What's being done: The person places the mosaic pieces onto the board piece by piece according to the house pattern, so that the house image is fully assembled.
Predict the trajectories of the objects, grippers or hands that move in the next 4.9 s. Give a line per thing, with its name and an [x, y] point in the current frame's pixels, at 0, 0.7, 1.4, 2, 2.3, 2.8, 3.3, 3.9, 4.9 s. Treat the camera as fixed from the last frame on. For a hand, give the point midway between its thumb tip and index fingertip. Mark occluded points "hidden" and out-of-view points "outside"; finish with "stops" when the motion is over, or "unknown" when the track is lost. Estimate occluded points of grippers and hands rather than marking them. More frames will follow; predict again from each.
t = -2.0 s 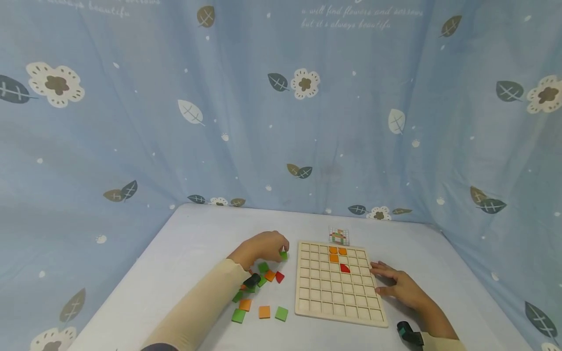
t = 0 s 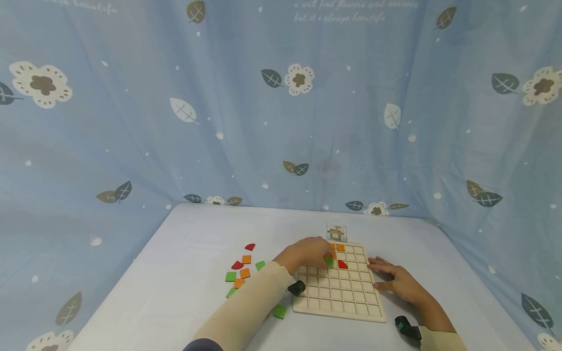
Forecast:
left hand: [330, 265] [334, 267] [334, 267] [315, 261] [302, 257] [281, 257] [268, 264] [260, 272] [264, 264]

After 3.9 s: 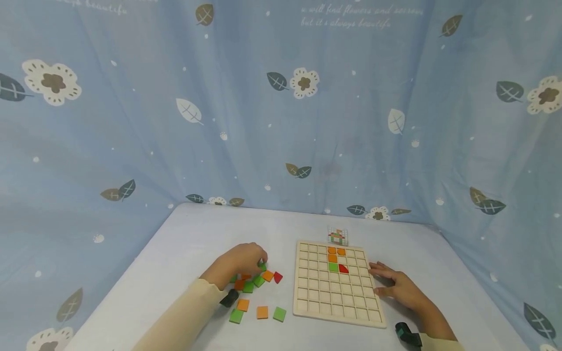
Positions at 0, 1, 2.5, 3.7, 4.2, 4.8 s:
green square tile: [262, 267] [267, 259] [304, 260] [321, 263] stops
left hand: [260, 273] [266, 266] [303, 265] [320, 266] [322, 267] [325, 268]

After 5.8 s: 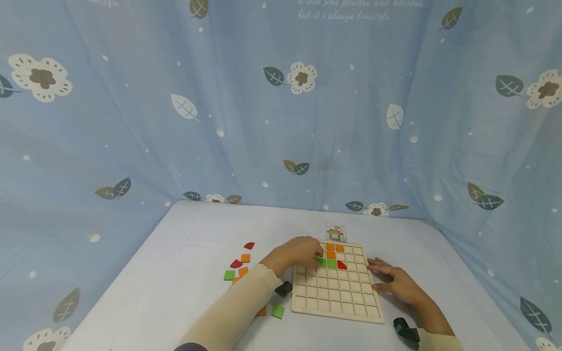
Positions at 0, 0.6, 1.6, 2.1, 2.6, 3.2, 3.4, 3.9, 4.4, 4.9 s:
red quarter-circle tile: hidden [249, 246] [249, 246] [249, 245] [251, 243] [252, 242] [253, 242] [255, 243] [255, 242] [260, 240]
left hand: [318, 265] [293, 260] [251, 253] [248, 251] [250, 252] [250, 251] [250, 251] [252, 251] [252, 250] [260, 250]

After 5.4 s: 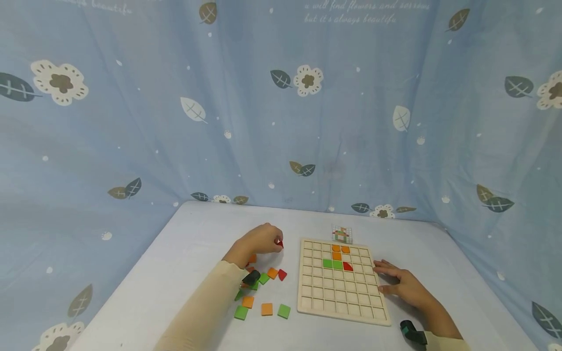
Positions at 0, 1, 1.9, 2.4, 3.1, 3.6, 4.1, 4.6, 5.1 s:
red quarter-circle tile: [280, 244] [303, 250] [316, 258] [318, 260] stops
left hand: [279, 251] [303, 257] [315, 265] [317, 266] [318, 267] [317, 267] [308, 263] [293, 270] [286, 275]

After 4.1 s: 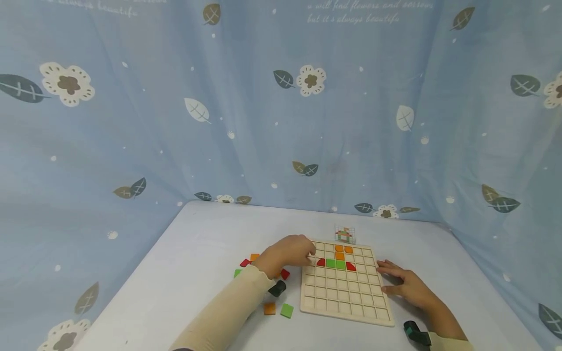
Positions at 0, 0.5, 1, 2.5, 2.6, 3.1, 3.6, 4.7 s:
red quarter-circle tile: [284, 274] [284, 274] [289, 270] [316, 260] [320, 259] [340, 264] [356, 273] [364, 277]
left hand: [311, 262] [296, 269] [288, 274] [315, 266] [319, 266] [340, 271] [354, 278] [363, 283]

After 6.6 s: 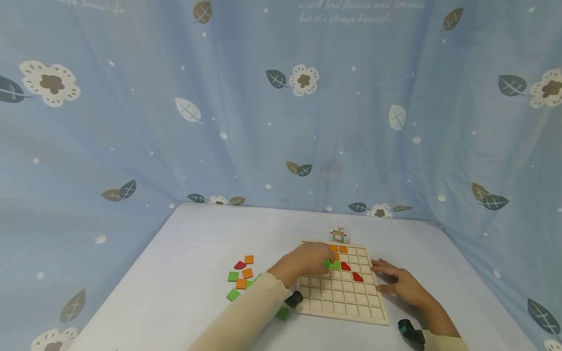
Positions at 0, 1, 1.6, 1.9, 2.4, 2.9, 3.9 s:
orange square tile: hidden hidden hidden [272, 272] [273, 270] [282, 268] [321, 268]
left hand: [330, 273] [291, 275] [275, 277] [271, 278] [270, 276] [279, 274] [320, 275]

